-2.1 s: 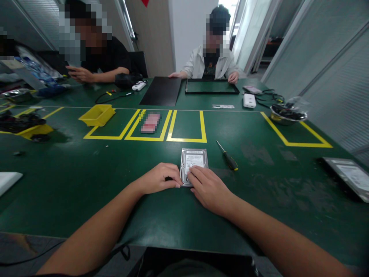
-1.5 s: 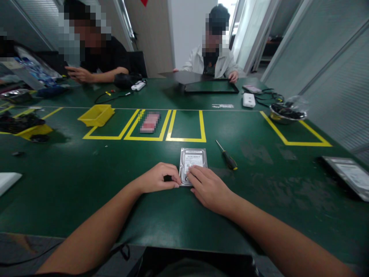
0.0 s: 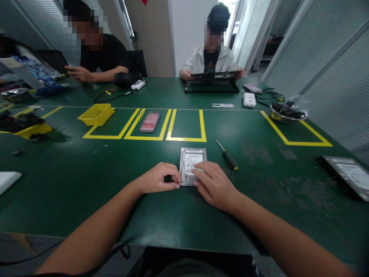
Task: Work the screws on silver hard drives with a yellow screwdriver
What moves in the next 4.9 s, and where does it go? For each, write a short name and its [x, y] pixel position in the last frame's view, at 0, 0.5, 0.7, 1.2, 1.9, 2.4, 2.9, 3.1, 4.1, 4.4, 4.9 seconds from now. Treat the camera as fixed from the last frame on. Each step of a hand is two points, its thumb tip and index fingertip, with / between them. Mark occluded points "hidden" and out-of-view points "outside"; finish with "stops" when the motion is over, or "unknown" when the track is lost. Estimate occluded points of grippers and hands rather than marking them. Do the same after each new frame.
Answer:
black and yellow screwdriver: [228, 157] [227, 157] [227, 157] [228, 156] [234, 122] [192, 149] [180, 158] [179, 160] [174, 165] stops
right hand: [199, 183]/[192, 173] [228, 155]/[234, 154] [228, 157]/[234, 158] [230, 159]/[235, 159] [239, 119]/[242, 110] [195, 150]/[193, 136] [182, 156]/[179, 149] [180, 157]/[178, 151] [175, 160]/[174, 155] [177, 164]/[171, 159] [182, 163]/[169, 157]

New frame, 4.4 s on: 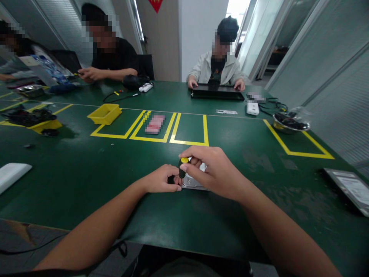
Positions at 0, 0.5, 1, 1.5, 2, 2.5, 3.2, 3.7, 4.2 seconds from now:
right hand: [185, 167]/[180, 162] [190, 166]/[179, 160] [185, 171]/[183, 172] [191, 172]/[177, 171] [193, 171]/[177, 169] [183, 172]/[183, 165] [195, 170]/[177, 173] [183, 171]/[186, 168] [188, 168]/[180, 170]

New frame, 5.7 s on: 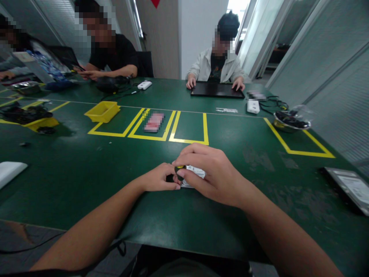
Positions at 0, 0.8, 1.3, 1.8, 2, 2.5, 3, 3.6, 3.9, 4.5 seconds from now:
right hand: [183, 171]/[174, 169] [188, 168]/[174, 171] stops

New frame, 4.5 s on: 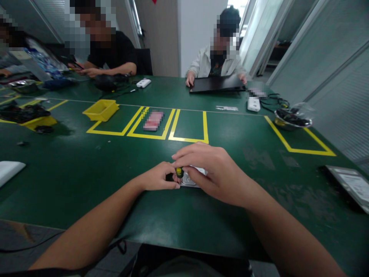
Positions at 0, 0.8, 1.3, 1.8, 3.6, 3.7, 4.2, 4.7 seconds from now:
right hand: [189, 167]/[173, 168] [186, 169]/[175, 173] [187, 167]/[175, 171] [193, 167]/[174, 172] [186, 172]/[177, 176] [187, 171]/[174, 174] [186, 171]/[173, 174] [187, 171]/[176, 170]

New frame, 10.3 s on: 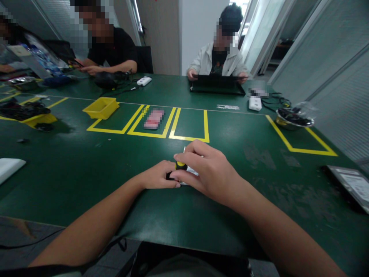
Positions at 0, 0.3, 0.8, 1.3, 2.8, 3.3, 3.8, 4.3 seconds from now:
black and yellow screwdriver: [180, 168] [181, 168] [184, 169] [183, 169] [181, 168] [182, 168] [199, 167] [228, 182]
right hand: [174, 174]/[177, 166] [179, 170]/[181, 169] [172, 170]/[187, 169] [173, 167]/[183, 167] [177, 174]/[176, 168] [177, 177]/[178, 169] [190, 178]/[186, 162] [227, 188]/[219, 187]

